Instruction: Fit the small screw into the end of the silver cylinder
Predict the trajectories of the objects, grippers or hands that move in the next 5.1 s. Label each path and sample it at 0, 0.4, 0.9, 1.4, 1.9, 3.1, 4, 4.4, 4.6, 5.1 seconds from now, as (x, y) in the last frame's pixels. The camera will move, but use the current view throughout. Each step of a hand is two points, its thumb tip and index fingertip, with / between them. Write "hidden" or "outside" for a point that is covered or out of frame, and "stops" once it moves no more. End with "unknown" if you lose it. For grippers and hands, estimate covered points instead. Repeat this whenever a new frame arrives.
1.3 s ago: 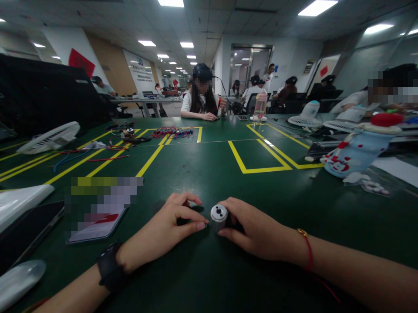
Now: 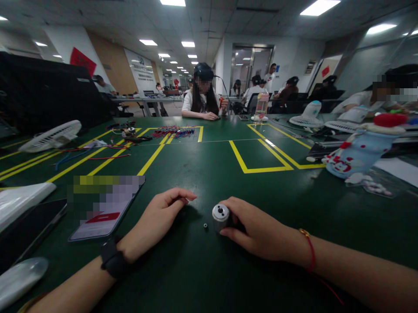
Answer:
small metal screw: (206, 226) (206, 226) (207, 220) (218, 206) (217, 208) (219, 210) (218, 203) (208, 221) (207, 224) (206, 225)
left hand: (187, 196)/(195, 198) (197, 225)/(205, 221) (206, 221)/(209, 222) (215, 208)/(223, 208) (212, 210)/(226, 206) (200, 200)/(209, 196) (215, 204)/(221, 206) (205, 220)/(212, 219) (205, 225)/(212, 225) (192, 192)/(197, 192)

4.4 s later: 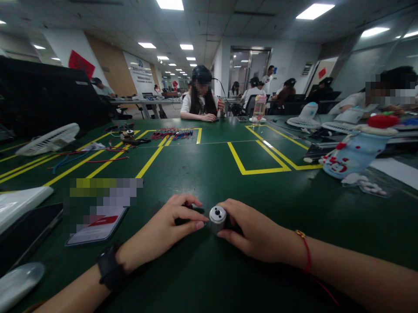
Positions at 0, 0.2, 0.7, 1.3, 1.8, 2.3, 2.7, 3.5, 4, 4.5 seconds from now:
small metal screw: (206, 223) (206, 227) (204, 227) (204, 227) (204, 227) (206, 227) (213, 206) (216, 211) stops
left hand: (203, 222)/(211, 221) (203, 228)/(211, 227) (190, 194)/(195, 194) (188, 193)/(193, 193) (194, 216)/(203, 210) (204, 229)/(206, 228) (207, 208)/(216, 205) (209, 211)/(224, 208) (194, 200)/(201, 199) (191, 197)/(197, 196)

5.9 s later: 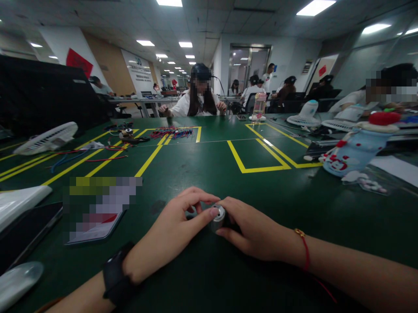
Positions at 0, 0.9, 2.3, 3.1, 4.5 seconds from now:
small metal screw: (217, 208) (205, 221) (203, 227) (205, 225) (214, 209)
left hand: (217, 209)/(222, 204) (203, 221)/(209, 223) (185, 191)/(191, 186) (204, 226)/(206, 226) (208, 208)/(220, 208)

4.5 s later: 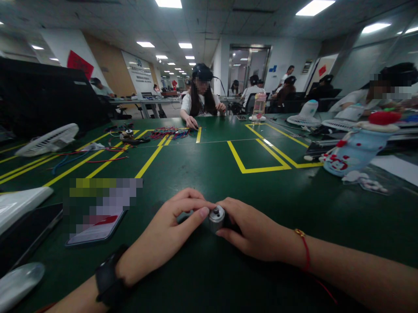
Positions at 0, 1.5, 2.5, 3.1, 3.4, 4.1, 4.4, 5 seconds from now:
small metal screw: (215, 210) (216, 210) (210, 203) (204, 226) stops
left hand: (209, 209)/(220, 209) (199, 203)/(206, 202) (207, 203)/(211, 205) (205, 226)/(208, 227) (202, 217)/(208, 217) (191, 200)/(199, 199) (192, 201)/(199, 200) (205, 228)/(207, 227)

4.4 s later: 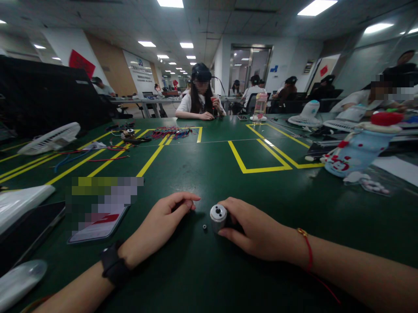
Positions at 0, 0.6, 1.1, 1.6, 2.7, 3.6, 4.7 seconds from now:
small metal screw: (205, 227) (207, 225) (215, 206) (217, 209) (218, 210) (220, 208) (205, 224)
left hand: (193, 200)/(200, 200) (206, 227)/(208, 226) (211, 205)/(219, 204) (210, 209)/(226, 206) (190, 199)/(199, 198) (217, 208)/(225, 209) (202, 215)/(211, 214)

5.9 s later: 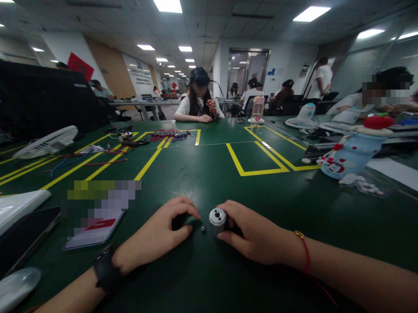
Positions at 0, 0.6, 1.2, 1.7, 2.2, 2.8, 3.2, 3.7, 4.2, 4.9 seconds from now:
small metal screw: (203, 229) (205, 221) (215, 210) (215, 213) (217, 214) (217, 214) (217, 214) (217, 212) (210, 204) (204, 229)
left hand: (192, 225)/(200, 222) (203, 224)/(208, 224) (212, 212)/(221, 212) (206, 215)/(217, 212) (189, 198)/(195, 198) (191, 202)/(197, 201) (198, 208)/(206, 209) (215, 212)/(221, 215) (207, 204)/(211, 208) (203, 229)/(207, 233)

